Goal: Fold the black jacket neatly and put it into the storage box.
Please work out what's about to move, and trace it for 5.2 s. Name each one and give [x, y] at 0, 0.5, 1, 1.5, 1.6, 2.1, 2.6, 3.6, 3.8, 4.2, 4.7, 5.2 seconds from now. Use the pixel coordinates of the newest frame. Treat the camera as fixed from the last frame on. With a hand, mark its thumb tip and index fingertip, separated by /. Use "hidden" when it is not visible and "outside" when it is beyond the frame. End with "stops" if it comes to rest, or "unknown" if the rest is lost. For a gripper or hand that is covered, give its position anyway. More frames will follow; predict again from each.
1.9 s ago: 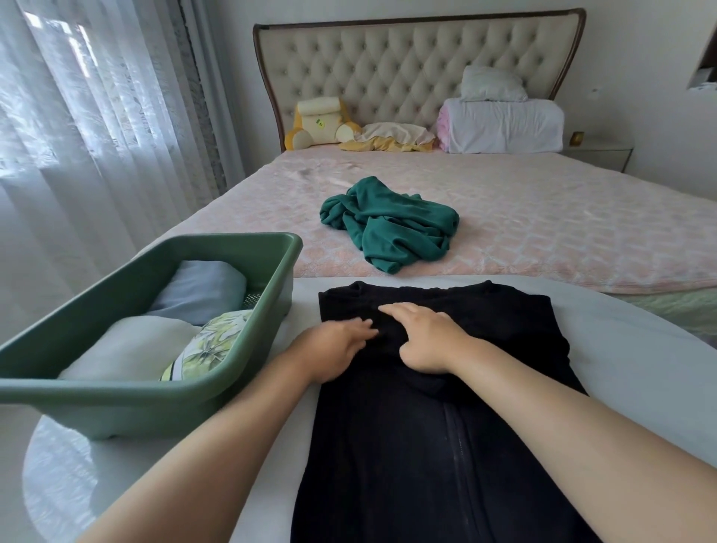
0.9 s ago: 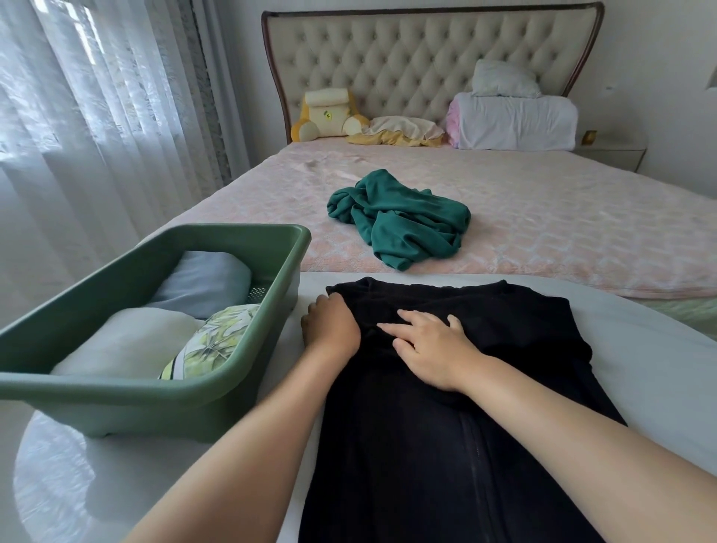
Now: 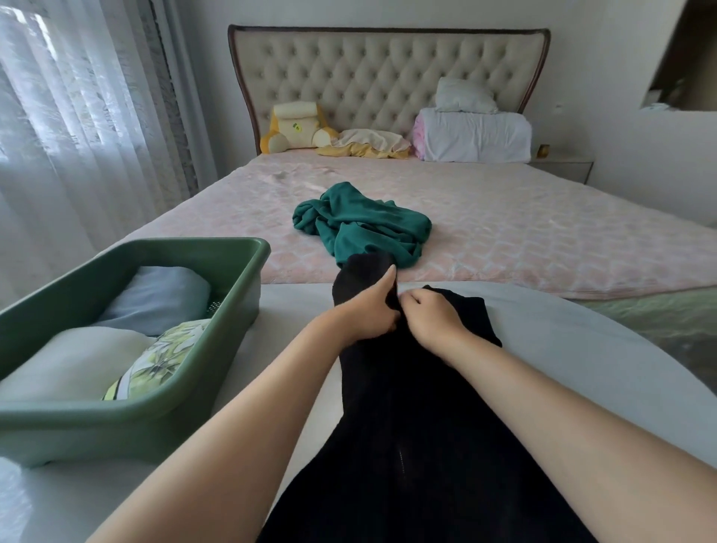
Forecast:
black zip jacket: [420, 420] [425, 421] [437, 425] [409, 407] [409, 406] [404, 407] [413, 410] [426, 441] [427, 440] [421, 443] [410, 434] [411, 430]
left hand: [393, 314]/[392, 268] [384, 318]/[379, 293] [391, 370]/[378, 303] [371, 331]/[363, 288] [370, 327]/[362, 289] [348, 395]/[330, 386] [389, 417]/[374, 422] [378, 442]/[376, 441] [381, 349]/[389, 352] [407, 324]/[395, 318] [415, 330]/[400, 317] [376, 345]/[388, 314]
right hand: [403, 296]/[395, 313] [418, 303]/[409, 289] [405, 353]/[387, 312] [395, 332]/[389, 294] [394, 331]/[394, 293] [384, 411]/[360, 413] [404, 351]/[396, 366] [394, 362]/[376, 351] [405, 353]/[391, 329] [418, 347]/[413, 329] [446, 328]/[465, 328] [440, 321]/[440, 287]

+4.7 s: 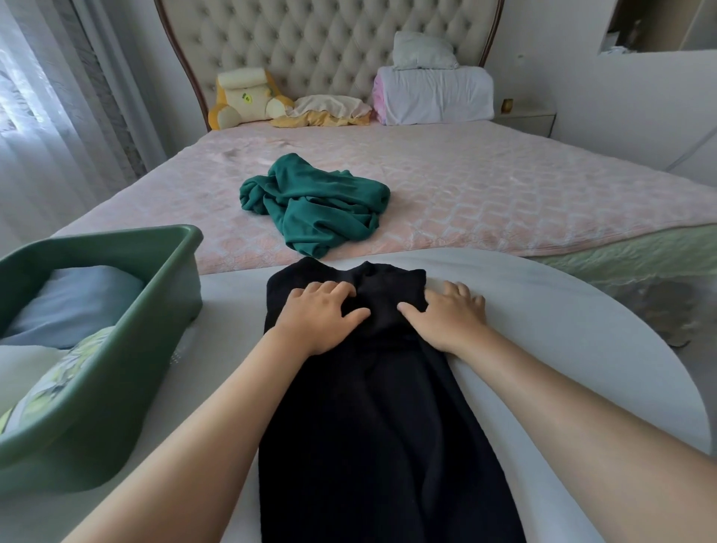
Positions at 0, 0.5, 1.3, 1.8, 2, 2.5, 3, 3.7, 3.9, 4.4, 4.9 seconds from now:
black zip jacket: [370, 414] [368, 412] [339, 412] [317, 416] [315, 421] [379, 390] [380, 392] [362, 383] [364, 383] [359, 387] [356, 382]
left hand: [366, 308]/[353, 295] [326, 328]/[338, 294] [268, 290]/[277, 292] [307, 279]/[325, 271] [307, 286]/[318, 276] [319, 290]/[326, 266] [345, 327]/[354, 286] [349, 385]/[370, 346] [315, 385]/[364, 374] [332, 404]/[355, 420] [366, 475]/[358, 371]
right hand: [400, 302]/[423, 298] [390, 295]/[389, 259] [308, 305]/[301, 268] [262, 377]/[311, 281] [259, 368]/[308, 292] [315, 331]/[345, 262] [349, 366]/[373, 349] [363, 381]/[363, 392] [377, 398]/[376, 382] [414, 404]/[349, 364] [410, 460]/[358, 416]

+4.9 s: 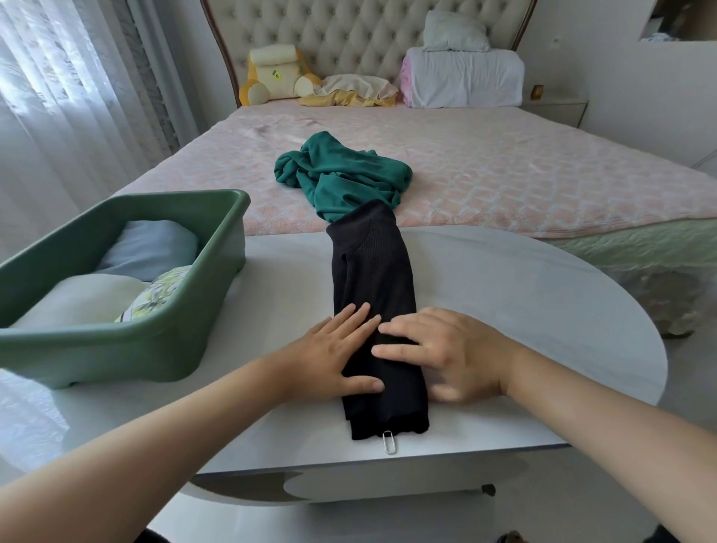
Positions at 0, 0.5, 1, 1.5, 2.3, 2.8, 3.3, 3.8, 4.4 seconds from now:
black zip jacket: [378, 319] [380, 290] [382, 298] [380, 300] [381, 286] [381, 279] [375, 281] [354, 294] [339, 301]
left hand: [383, 385]/[379, 314] [384, 346]/[366, 319] [375, 314]/[390, 296] [367, 381]/[368, 297] [364, 266]/[345, 267] [385, 333]/[386, 259] [364, 317]/[375, 280] [339, 254]/[320, 258] [334, 256]/[342, 249]
right hand: [417, 379]/[378, 345] [402, 299]/[424, 326] [404, 310]/[398, 278] [432, 357]/[394, 304] [413, 281]/[421, 273] [405, 272]/[403, 248] [397, 318]/[387, 270] [375, 250]/[385, 252] [351, 264]/[345, 248]

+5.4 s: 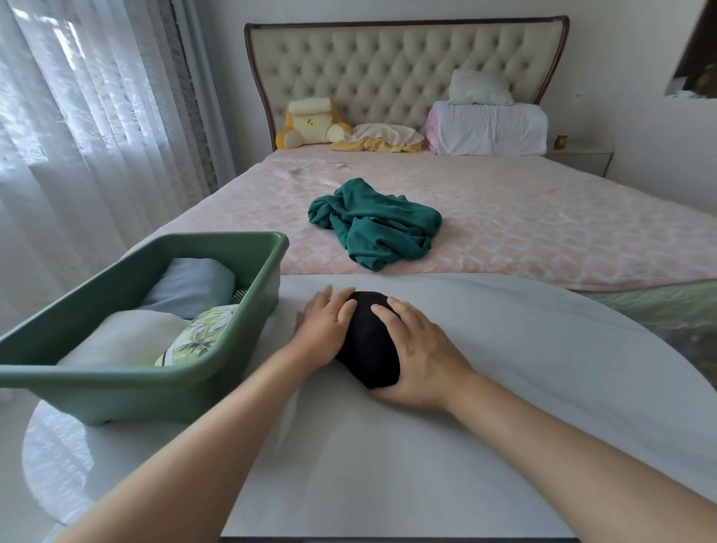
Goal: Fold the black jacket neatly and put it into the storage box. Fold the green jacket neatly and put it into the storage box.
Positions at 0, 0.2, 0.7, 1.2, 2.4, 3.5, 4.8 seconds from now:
black zip jacket: [367, 338] [361, 334] [363, 328] [357, 322] [202, 267] [222, 285] [223, 277]
left hand: [349, 300]/[351, 288] [354, 299]/[329, 298] [355, 307]/[342, 287] [354, 355]/[362, 297] [190, 259]/[200, 248] [213, 283]/[210, 256] [237, 206]/[245, 198]
right hand: [366, 388]/[378, 302] [355, 374]/[374, 302] [362, 373]/[379, 299] [347, 363]/[373, 289] [228, 258]/[204, 220] [226, 268]/[242, 271] [282, 216]/[271, 213]

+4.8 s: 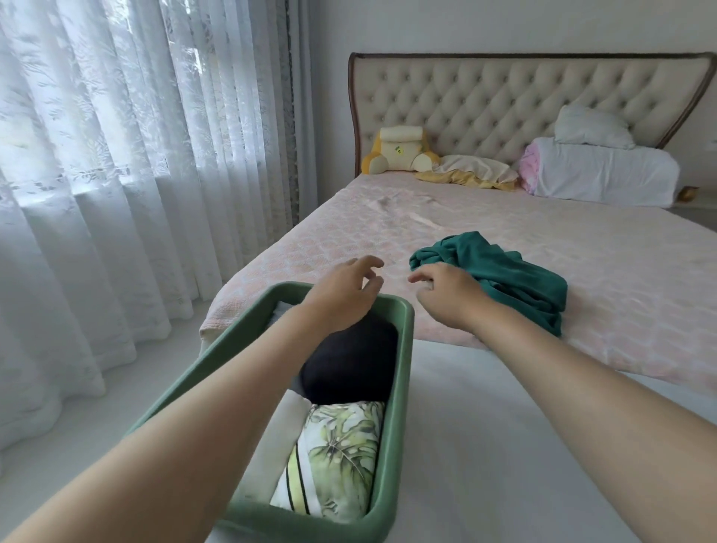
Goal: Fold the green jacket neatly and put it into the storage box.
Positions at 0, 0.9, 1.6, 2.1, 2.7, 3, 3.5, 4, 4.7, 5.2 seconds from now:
green hooded jacket: [499, 278] [500, 283] [547, 399] [538, 411] [565, 482] [579, 493] [523, 434] [527, 447] [562, 457] [579, 483]
left hand: [378, 276]/[383, 263] [495, 339]/[503, 285] [531, 403]/[528, 409] [546, 366]/[554, 308] [554, 454]/[524, 451] [545, 350]/[538, 342] [489, 244]/[480, 262] [464, 321]/[483, 317] [457, 339]/[453, 331] [623, 501]/[546, 425]
right hand: [423, 290]/[406, 281] [522, 327]/[517, 329] [568, 406]/[558, 419] [583, 344]/[576, 351] [609, 475]/[595, 470] [657, 381]/[655, 379] [577, 261]/[571, 236] [518, 409]/[500, 355] [633, 349]/[591, 317] [627, 440]/[577, 400]

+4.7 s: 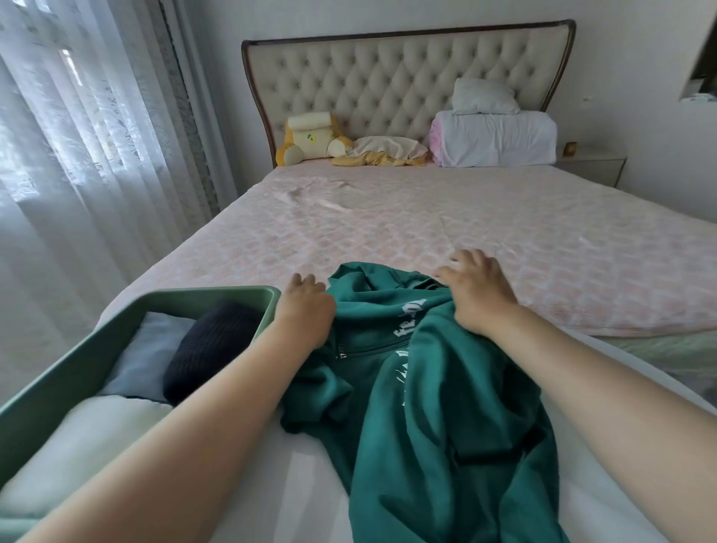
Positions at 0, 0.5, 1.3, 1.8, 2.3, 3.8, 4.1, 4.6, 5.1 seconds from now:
green hooded jacket: [431, 403] [442, 425] [436, 497] [459, 514] [443, 467] [448, 448] [442, 445] [458, 452] [466, 451]
left hand: [319, 317]/[319, 310] [446, 430]/[405, 379] [396, 427]/[395, 382] [394, 377]/[395, 362] [349, 290]/[348, 290] [459, 388]/[439, 339] [451, 361]/[421, 318] [476, 396]/[449, 343] [459, 360]/[453, 331]
right hand: [467, 296]/[437, 274] [464, 377]/[434, 350] [435, 450]/[419, 422] [458, 381]/[443, 370] [449, 280]/[457, 290] [521, 367]/[514, 364] [547, 335]/[542, 332] [531, 339]/[521, 322] [482, 366]/[487, 339]

